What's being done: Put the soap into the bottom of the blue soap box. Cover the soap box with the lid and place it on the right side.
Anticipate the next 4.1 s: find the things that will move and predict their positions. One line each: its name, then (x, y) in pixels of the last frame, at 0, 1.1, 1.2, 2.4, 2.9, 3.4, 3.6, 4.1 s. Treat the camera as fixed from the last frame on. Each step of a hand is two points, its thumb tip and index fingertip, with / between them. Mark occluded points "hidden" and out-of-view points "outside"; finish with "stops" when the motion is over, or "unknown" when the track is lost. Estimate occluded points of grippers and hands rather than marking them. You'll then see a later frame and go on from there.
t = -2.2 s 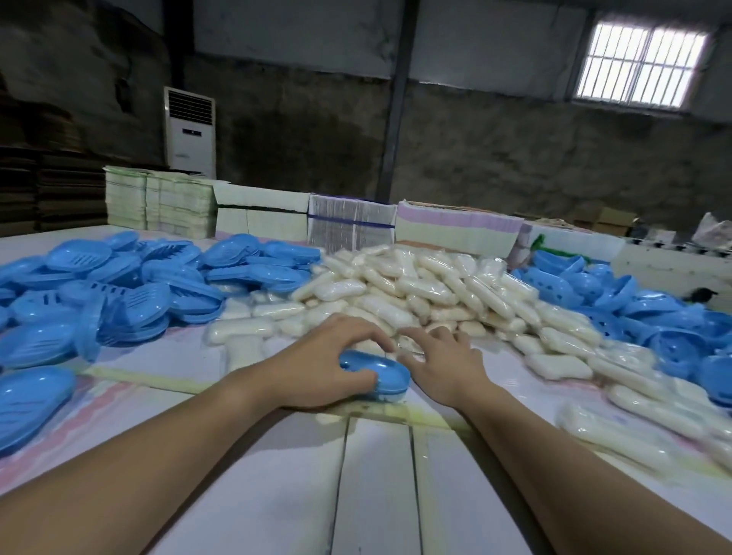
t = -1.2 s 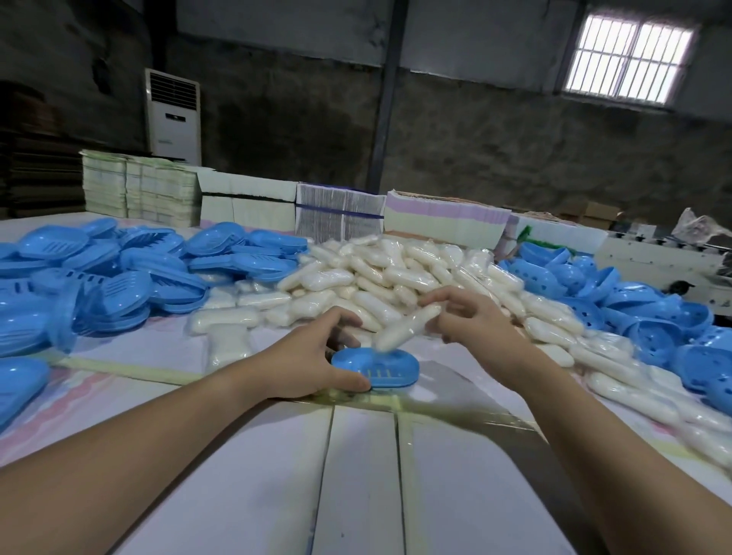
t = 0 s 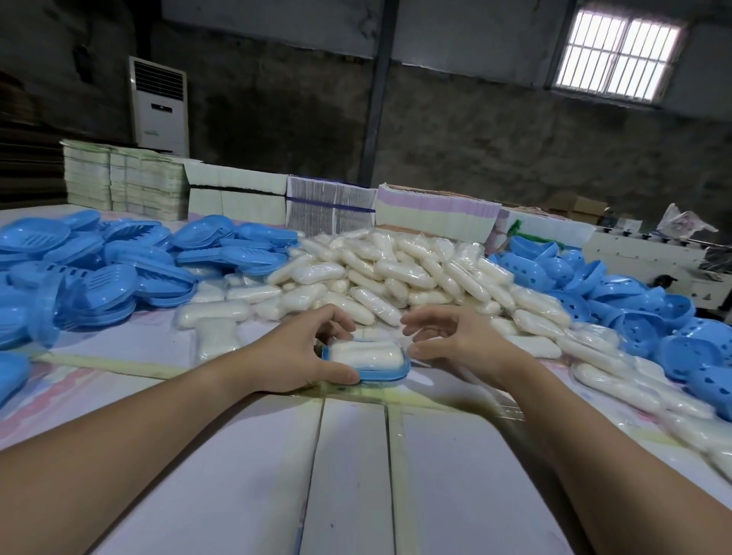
blue slotted soap box bottom: (366, 368) (384, 383) (387, 383) (379, 383) (397, 382) (393, 388) (392, 393) (396, 376)
wrapped white soap bar: (366, 355) (385, 371) (388, 373) (379, 374) (399, 372) hidden hidden hidden
blue perforated soap box lid: hidden hidden hidden (661, 330) (420, 315) (396, 362) (396, 365) (396, 357)
left hand: (357, 378)/(354, 332) (371, 395)/(376, 346) (372, 397)/(380, 344) (350, 416)/(363, 371) (389, 406)/(382, 344) (384, 394)/(382, 328) (384, 399)/(385, 337) (384, 380)/(380, 341)
right hand: (409, 357)/(402, 330) (423, 320)/(418, 316) (452, 302)/(445, 296) (648, 338)/(685, 312) (422, 336)/(416, 296) (396, 385)/(382, 332) (394, 388)/(378, 336) (414, 388)/(402, 336)

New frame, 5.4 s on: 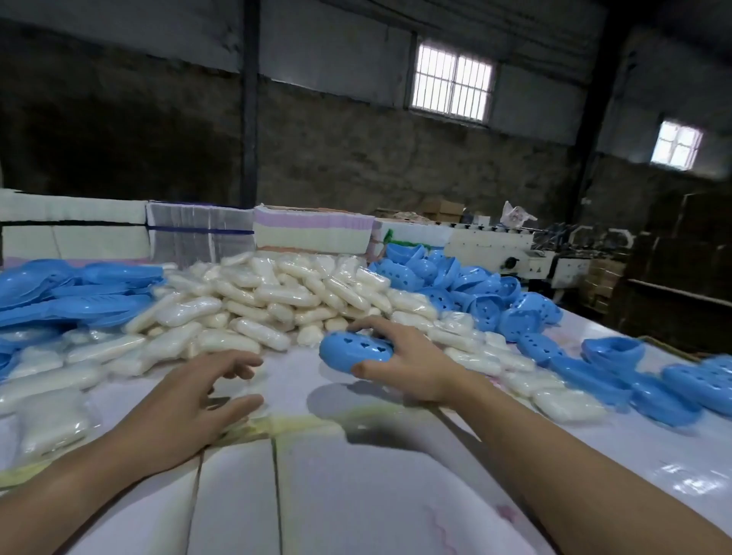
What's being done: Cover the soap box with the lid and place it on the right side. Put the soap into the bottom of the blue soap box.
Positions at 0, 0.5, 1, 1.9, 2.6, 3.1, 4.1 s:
blue perforated soap box lid: (357, 350) hidden hidden (715, 389) hidden hidden hidden
blue slotted soap box bottom: hidden hidden hidden hidden hidden outside (285, 401)

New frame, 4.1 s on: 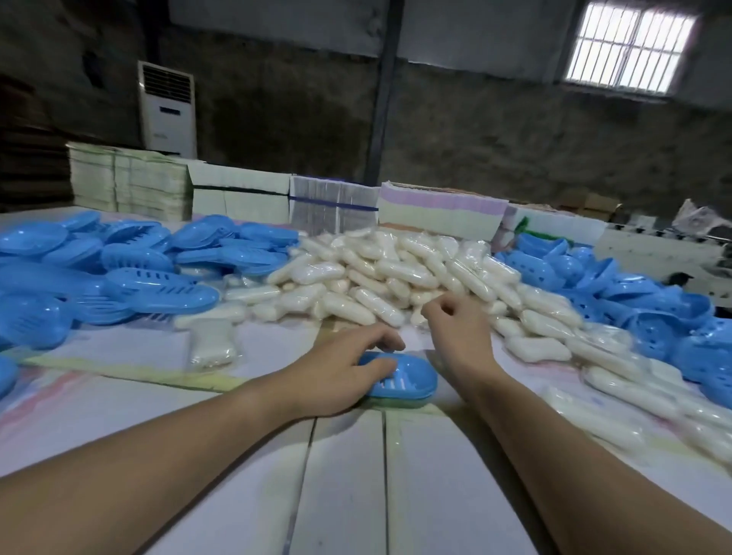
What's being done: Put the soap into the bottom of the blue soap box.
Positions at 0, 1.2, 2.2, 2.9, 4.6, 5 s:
blue perforated soap box lid: (703, 359) (703, 359) (703, 359) (703, 359) (707, 346) (585, 291)
left hand: (391, 361)/(403, 351) (401, 401)/(406, 346) (398, 396)/(387, 361) (394, 394)/(383, 352) unknown
right hand: (430, 312)/(436, 327) (495, 357)/(503, 355) (417, 379)/(399, 356) (429, 379)/(421, 358) (697, 356)/(698, 361) (595, 289)/(591, 276)

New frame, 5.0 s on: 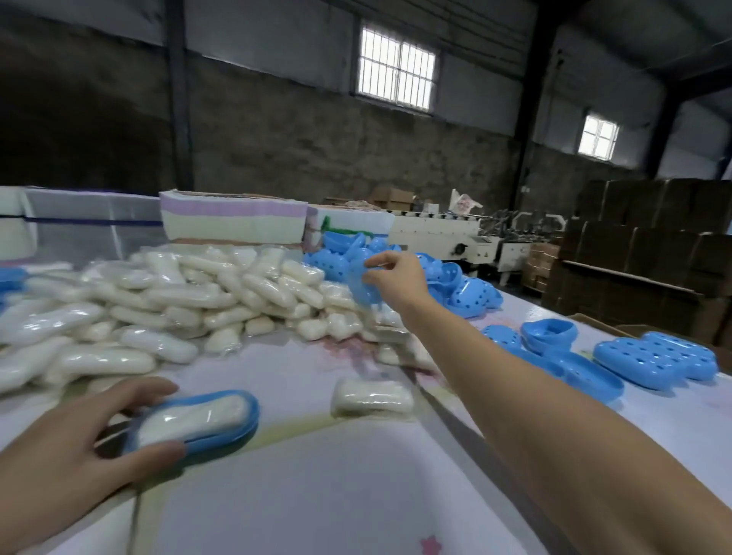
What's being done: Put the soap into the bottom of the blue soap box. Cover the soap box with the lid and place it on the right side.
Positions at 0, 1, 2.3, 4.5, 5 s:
wrapped white soap bar: (192, 419) (172, 437) hidden hidden hidden
blue perforated soap box lid: (365, 279) (142, 416) (135, 426) hidden (631, 359)
left hand: (158, 478)/(162, 402) (164, 464)/(169, 374) (167, 448)/(179, 375) unknown
right hand: (368, 277)/(363, 266) (192, 432)/(175, 373) (189, 438)/(158, 380) unknown

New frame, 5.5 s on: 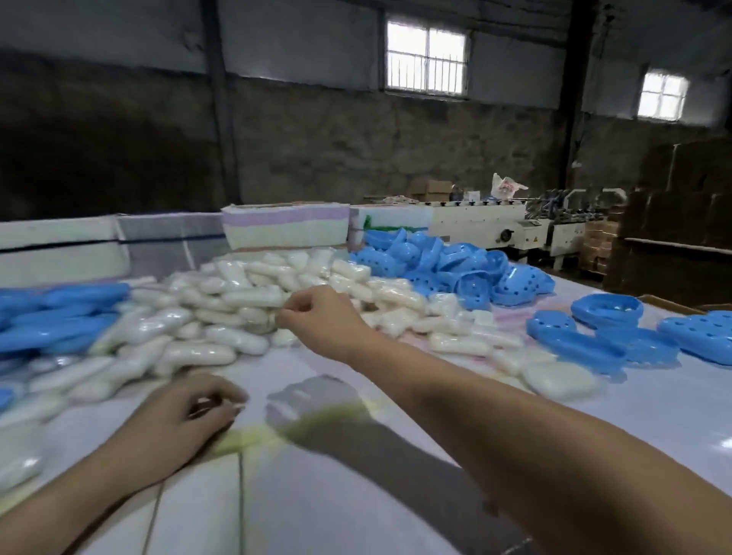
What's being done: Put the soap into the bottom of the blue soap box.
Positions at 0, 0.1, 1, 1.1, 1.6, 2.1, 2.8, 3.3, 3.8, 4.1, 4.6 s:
blue slotted soap box bottom: hidden hidden outside outside outside (191, 367) (262, 415) (256, 415) (242, 404) (243, 408) (249, 409)
wrapped white soap bar: hidden hidden hidden hidden hidden hidden hidden (358, 305) (248, 382) (245, 395) (252, 398)

